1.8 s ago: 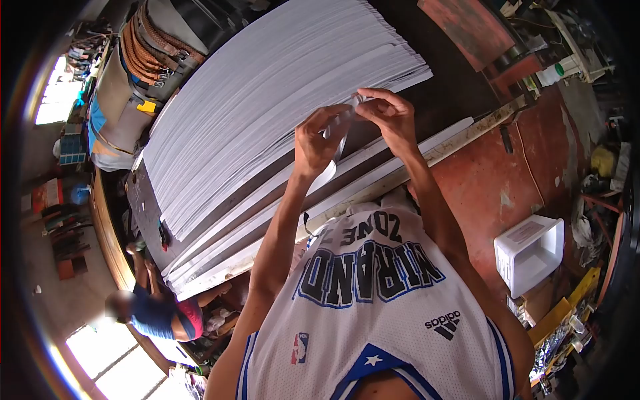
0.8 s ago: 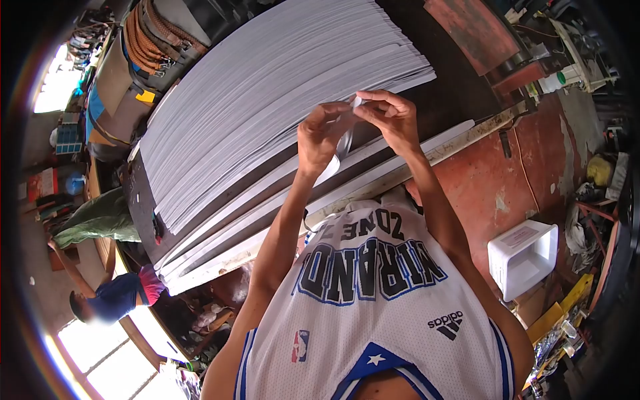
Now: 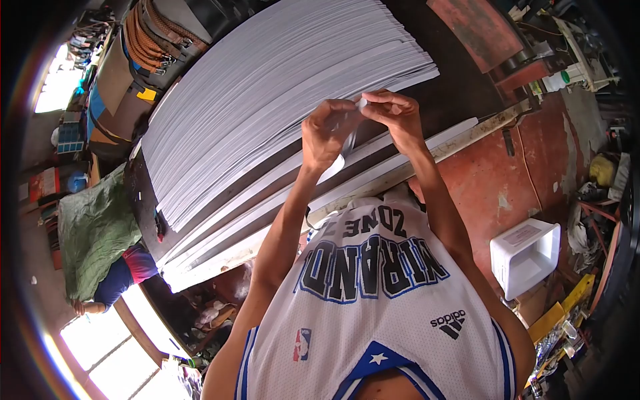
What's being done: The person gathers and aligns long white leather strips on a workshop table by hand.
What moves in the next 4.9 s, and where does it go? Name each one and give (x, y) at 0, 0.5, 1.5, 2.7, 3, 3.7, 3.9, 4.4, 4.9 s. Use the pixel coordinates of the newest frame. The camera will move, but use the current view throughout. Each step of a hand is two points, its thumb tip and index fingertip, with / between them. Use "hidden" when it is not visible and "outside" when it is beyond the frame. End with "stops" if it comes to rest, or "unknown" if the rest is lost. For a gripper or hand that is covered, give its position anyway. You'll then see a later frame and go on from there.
long white leather strip: (331, 170) (334, 169) (293, 187) (290, 191) (290, 190) (289, 190) (281, 195) (276, 202) (207, 205)
left hand: (355, 118)/(351, 110) (358, 120)/(353, 111) (361, 122)/(355, 112) (356, 123)/(351, 113) (357, 123)/(350, 113) (360, 123)/(354, 113) (369, 125)/(359, 112) (395, 123)/(368, 108) (221, 164)/(210, 155)
right hand: (365, 111)/(364, 96) (366, 112)/(368, 98) (369, 113)/(371, 102) (366, 112)/(367, 99) (364, 112)/(364, 100) (366, 113)/(368, 103) (374, 112)/(375, 100) (392, 93)/(393, 99) outside

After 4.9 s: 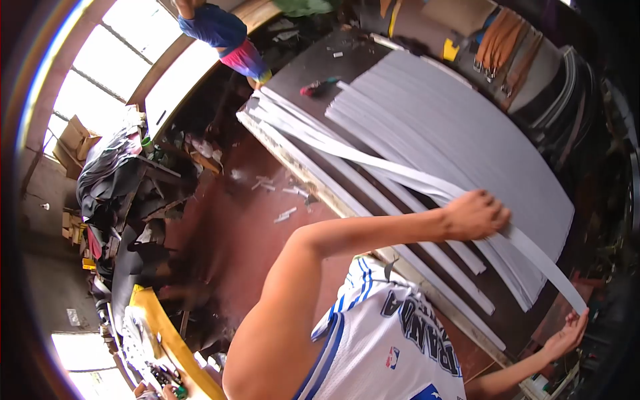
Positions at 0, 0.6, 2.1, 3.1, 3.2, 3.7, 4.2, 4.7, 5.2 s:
long white leather strip: (410, 175) (402, 179) (359, 213) (377, 223) (377, 225) (438, 276) (451, 280) (464, 296) (476, 310)
left hand: (496, 226)/(498, 210) (293, 102)/(297, 94) (264, 133)/(268, 126) (315, 172)/(322, 169) (316, 171)/(322, 169) (327, 181)/(337, 163) (476, 316)/(490, 307) (485, 324)/(492, 320) (484, 319)/(490, 315)
right hand: (581, 319)/(586, 307) (568, 344)/(565, 342) (523, 355)/(517, 359) (516, 344)/(514, 343) (515, 343)/(513, 341) (500, 333)/(493, 334) (503, 333)/(496, 333) (499, 334)/(493, 332) (494, 333)/(502, 327)

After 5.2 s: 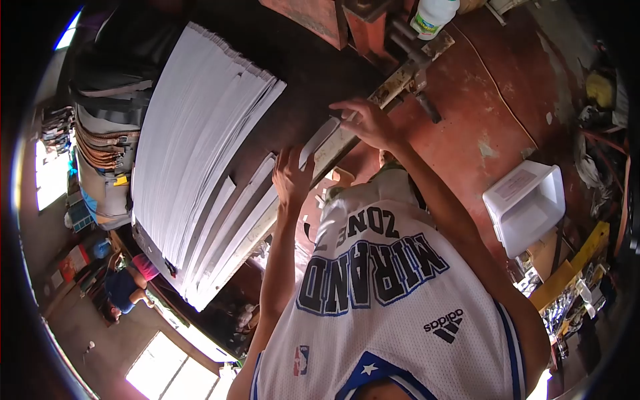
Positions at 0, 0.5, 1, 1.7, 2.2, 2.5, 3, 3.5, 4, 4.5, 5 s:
long white leather strip: (266, 203) (261, 206) (261, 205) (266, 199) (267, 199) (276, 194) (277, 197) (279, 197) (292, 184) (283, 189) (290, 188)
left hand: (309, 154)/(301, 145) (312, 153)/(304, 145) (312, 153)/(305, 142) (322, 142)/(312, 133) (323, 141)/(315, 132) (325, 138)/(321, 131) (326, 136)/(326, 129) (325, 134)/(328, 122) (332, 126)/(326, 118) (327, 127)/(319, 119) (328, 127)/(323, 122)
right hand: (341, 124)/(333, 108) (340, 124)/(334, 116) (340, 126)/(333, 116) (337, 128)/(332, 117) (339, 126)/(334, 115) (344, 123)/(340, 113) stops

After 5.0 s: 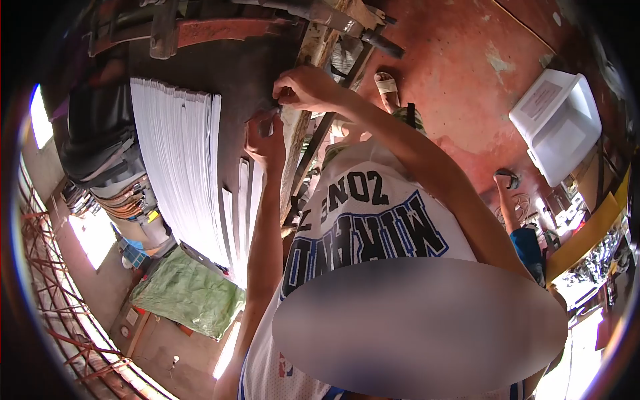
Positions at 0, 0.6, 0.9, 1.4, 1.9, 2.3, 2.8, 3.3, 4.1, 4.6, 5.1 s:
long white leather strip: (257, 195) (254, 195) (253, 195) (254, 186) (245, 212) (259, 216) (264, 206) (265, 204) (272, 201) (267, 214) (275, 207)
long white leather strip: (243, 205) (243, 205) (243, 205) (243, 205) (243, 205) (243, 205) (243, 205) (243, 205) (243, 205) (243, 205) (259, 204)
left hand: (275, 117)/(267, 115) (272, 118)/(268, 115) (272, 119)/(269, 113) (270, 117)/(265, 115) (275, 123)/(258, 120) (276, 160)/(264, 157) (266, 179)/(260, 172) (263, 189)/(259, 187) (275, 179)/(268, 170) (268, 188)/(259, 183) (243, 210)/(238, 204)
right hand: (283, 102)/(281, 96) (282, 103)/(281, 95) (280, 101)/(279, 94) (280, 106)/(274, 99) (265, 121)/(269, 109) (286, 100)/(291, 95) (304, 32)/(312, 24) (305, 13)/(314, 2) (310, 29)/(316, 19) (311, 25)/(320, 13) (268, 79)/(286, 56)

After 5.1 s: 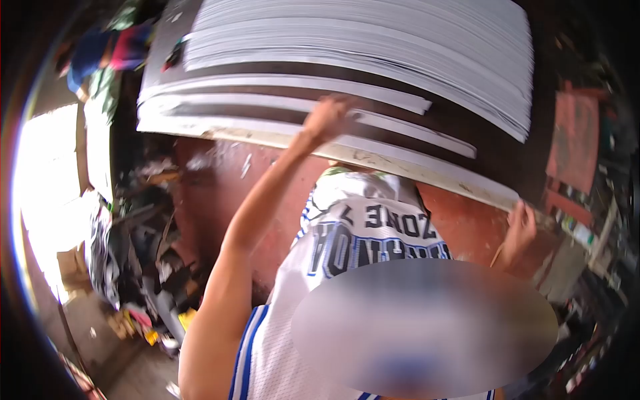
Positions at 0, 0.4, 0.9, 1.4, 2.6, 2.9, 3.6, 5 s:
long white leather strip: (315, 108) (307, 107) (308, 102) (302, 101) (282, 106) (286, 116) (316, 115) (291, 100)
left hand: (360, 118)/(359, 106) (349, 118)/(354, 106) (347, 108)/(347, 105) (341, 104)/(342, 102) (157, 105)/(158, 105) (127, 111)/(126, 108) (391, 107)/(402, 99) (418, 116)/(426, 110)
right hand: (521, 203)/(520, 201) (454, 150)/(457, 138) (458, 144)/(461, 141) (451, 134)/(456, 132) (546, 190)/(545, 188) (507, 165)/(507, 166) (486, 153)/(485, 154) (452, 132)/(448, 122)

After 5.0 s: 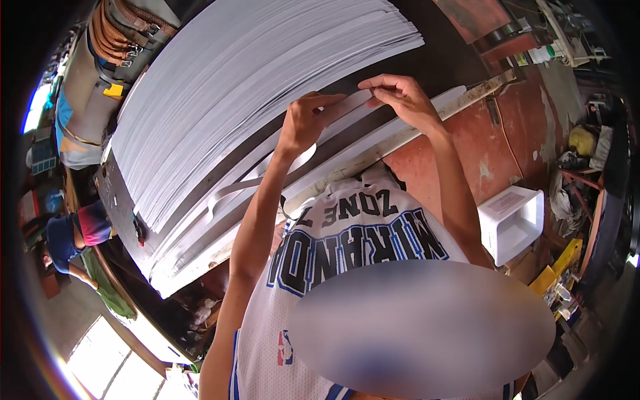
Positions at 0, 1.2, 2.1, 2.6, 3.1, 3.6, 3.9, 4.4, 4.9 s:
left hand: (339, 109)/(341, 98) (346, 107)/(345, 101) (308, 98)/(300, 91) (315, 96)/(310, 80) (317, 99)/(313, 81) (310, 102)/(309, 80) (305, 100)/(307, 81) (308, 100)/(304, 86) (307, 100)/(309, 82)
right hand: (372, 94)/(363, 90) (376, 100)/(371, 92) (312, 82)/(304, 59) (324, 71)/(322, 49) (327, 75)/(321, 53) (321, 78)/(316, 56) (318, 80)/(310, 59) (320, 80)/(318, 60) (322, 81)/(316, 64)

